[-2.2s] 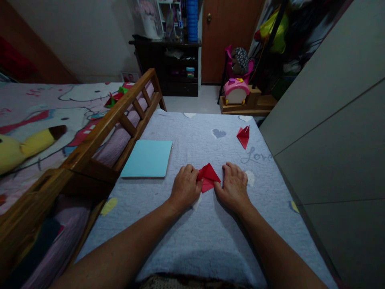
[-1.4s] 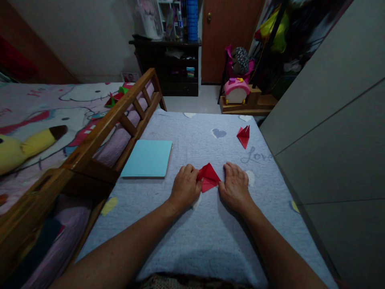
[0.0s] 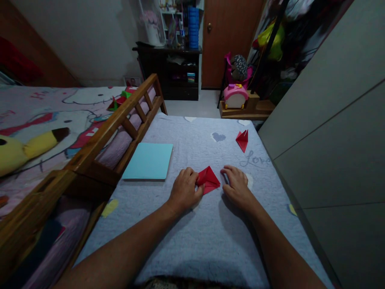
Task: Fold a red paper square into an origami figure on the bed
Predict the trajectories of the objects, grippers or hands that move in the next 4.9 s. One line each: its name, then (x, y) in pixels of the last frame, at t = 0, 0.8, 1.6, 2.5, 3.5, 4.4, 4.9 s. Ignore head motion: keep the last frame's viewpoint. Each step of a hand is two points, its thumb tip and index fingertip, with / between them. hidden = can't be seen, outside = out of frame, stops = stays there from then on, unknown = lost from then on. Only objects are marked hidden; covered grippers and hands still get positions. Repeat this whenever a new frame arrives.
red origami paper: (208, 180) (214, 174) (200, 178) stops
left hand: (201, 183)/(199, 185) (202, 191)/(202, 181) (203, 183)/(199, 178) (204, 188)/(202, 182) (203, 185)/(205, 179) stops
right hand: (226, 185)/(220, 172) (215, 179)/(221, 162) (215, 179)/(217, 173) (206, 185)/(207, 182) (209, 186)/(200, 182) stops

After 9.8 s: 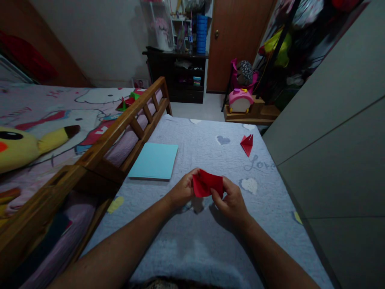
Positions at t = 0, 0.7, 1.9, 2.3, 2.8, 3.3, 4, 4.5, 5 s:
red origami paper: (207, 183) (206, 179) (202, 181) (214, 179) (209, 189) (210, 180) (210, 182) (213, 184) (212, 186)
left hand: (209, 191)/(206, 178) (205, 183)/(198, 166) (199, 186)/(195, 179) (205, 183)/(200, 189) (198, 177)/(201, 172) (204, 186)/(210, 166) (201, 179)/(212, 166) (205, 187)/(213, 175) (207, 182)/(214, 167)
right hand: (213, 191)/(211, 188) (210, 188)/(215, 170) (202, 199)/(217, 165) (218, 186)/(218, 169) (216, 189)/(209, 189) (217, 182)/(213, 182) (216, 193)/(209, 199) (228, 182)/(222, 176) (221, 187)/(215, 177)

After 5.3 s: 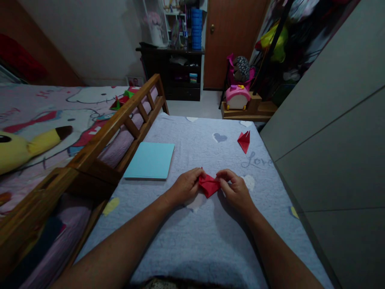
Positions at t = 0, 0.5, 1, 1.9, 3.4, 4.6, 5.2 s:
right hand: (221, 180)/(215, 179) (217, 184)/(211, 184) (218, 183)/(214, 185) (218, 183)/(214, 185) stops

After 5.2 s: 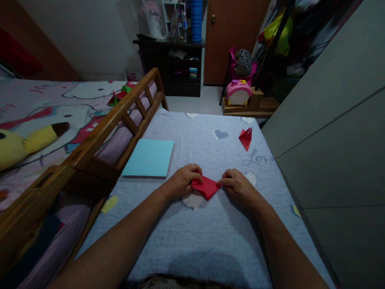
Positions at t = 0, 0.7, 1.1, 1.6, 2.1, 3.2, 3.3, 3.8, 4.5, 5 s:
right hand: (223, 184)/(215, 186) (228, 180)/(218, 182) (226, 183)/(216, 186) (227, 185)/(216, 188) (221, 187)/(218, 187) (226, 186)/(222, 190) (226, 185)/(216, 185) (215, 193)/(204, 185) (210, 193)/(198, 180) (214, 195)/(204, 186)

